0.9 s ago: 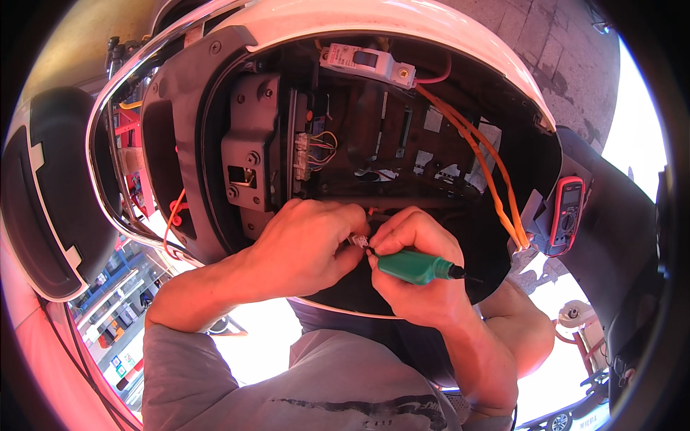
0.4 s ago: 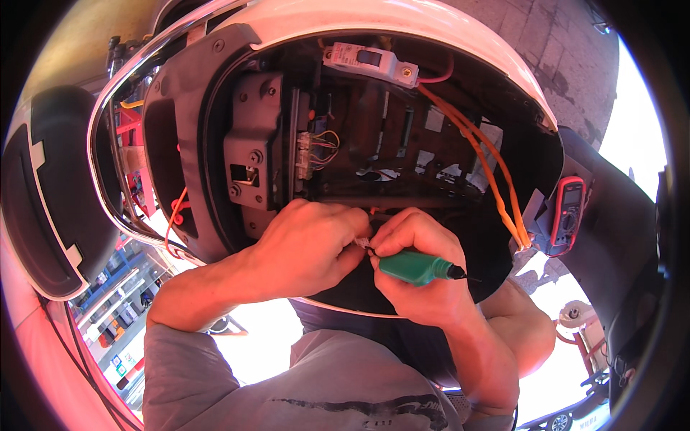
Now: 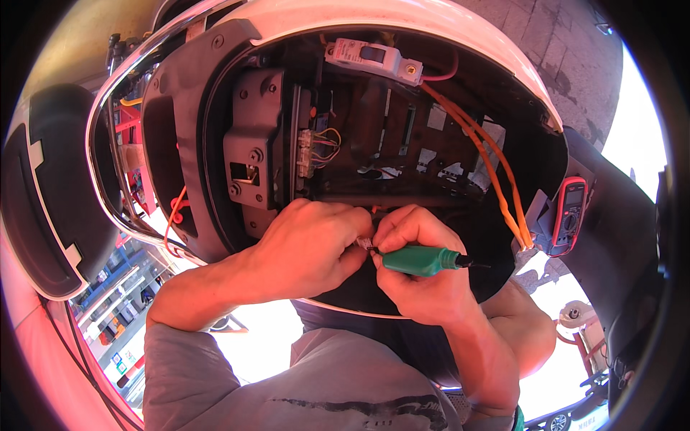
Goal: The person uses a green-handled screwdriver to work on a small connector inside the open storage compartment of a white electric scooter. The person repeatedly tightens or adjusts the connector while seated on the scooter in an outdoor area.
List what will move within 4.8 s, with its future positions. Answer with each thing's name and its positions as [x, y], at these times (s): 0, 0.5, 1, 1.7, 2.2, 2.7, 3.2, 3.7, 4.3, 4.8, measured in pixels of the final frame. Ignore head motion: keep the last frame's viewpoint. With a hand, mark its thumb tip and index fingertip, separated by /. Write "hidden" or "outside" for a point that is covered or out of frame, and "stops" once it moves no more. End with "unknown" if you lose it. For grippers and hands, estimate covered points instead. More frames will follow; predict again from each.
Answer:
green-handled screwdriver: [423, 261] [417, 271] [421, 253] [473, 262] [421, 391] outside outside [517, 383] [535, 377] [571, 321]
small white wire connector: [364, 244] [364, 241] [361, 235] [347, 219] [345, 176] [358, 134] hidden hidden hidden hidden
left hand: [356, 251]/[354, 239] [355, 248]/[353, 238] [355, 244]/[356, 229] [346, 227]/[341, 216] [339, 188]/[337, 172] [355, 145]/[350, 130] [363, 128]/[360, 110] [336, 96]/[338, 85] [335, 66]/[341, 61] [368, 67]/[375, 60]
right hand: [375, 260]/[389, 249] [376, 261]/[386, 252] [379, 253]/[387, 238] [418, 264]/[437, 253] [385, 387]/[399, 393] outside [463, 427]/outside [506, 383]/[515, 386] [518, 373]/[533, 381] [541, 317]/[574, 314]

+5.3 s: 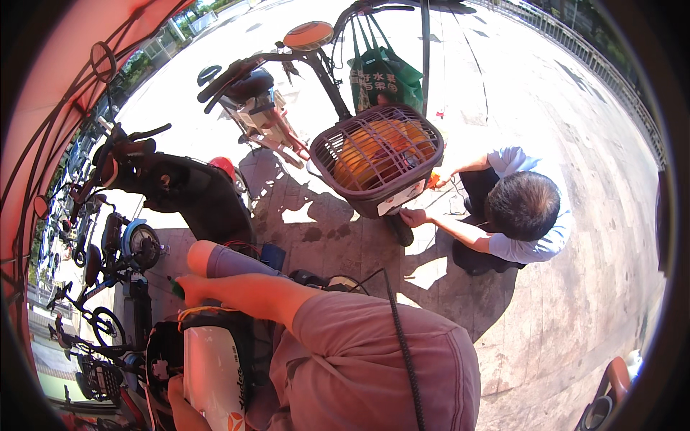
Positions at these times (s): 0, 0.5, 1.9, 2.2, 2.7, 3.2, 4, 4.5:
green-handled screwdriver: [178, 290] [181, 300] [237, 324] [245, 322] [241, 323] [234, 319] [178, 338] [188, 345]
left hand: [179, 387]/[189, 381] [185, 379]/[191, 379] [189, 375]/[191, 376] [194, 373]/[194, 372] [191, 374]/[194, 375] [198, 374]/[201, 373] stops
right hand: [187, 306]/[181, 289] [187, 312]/[185, 300] [248, 332]/[239, 325] [256, 330]/[246, 323] [251, 331]/[241, 322] [235, 322]/[229, 315] [188, 354]/[180, 350] [196, 360]/[191, 356]

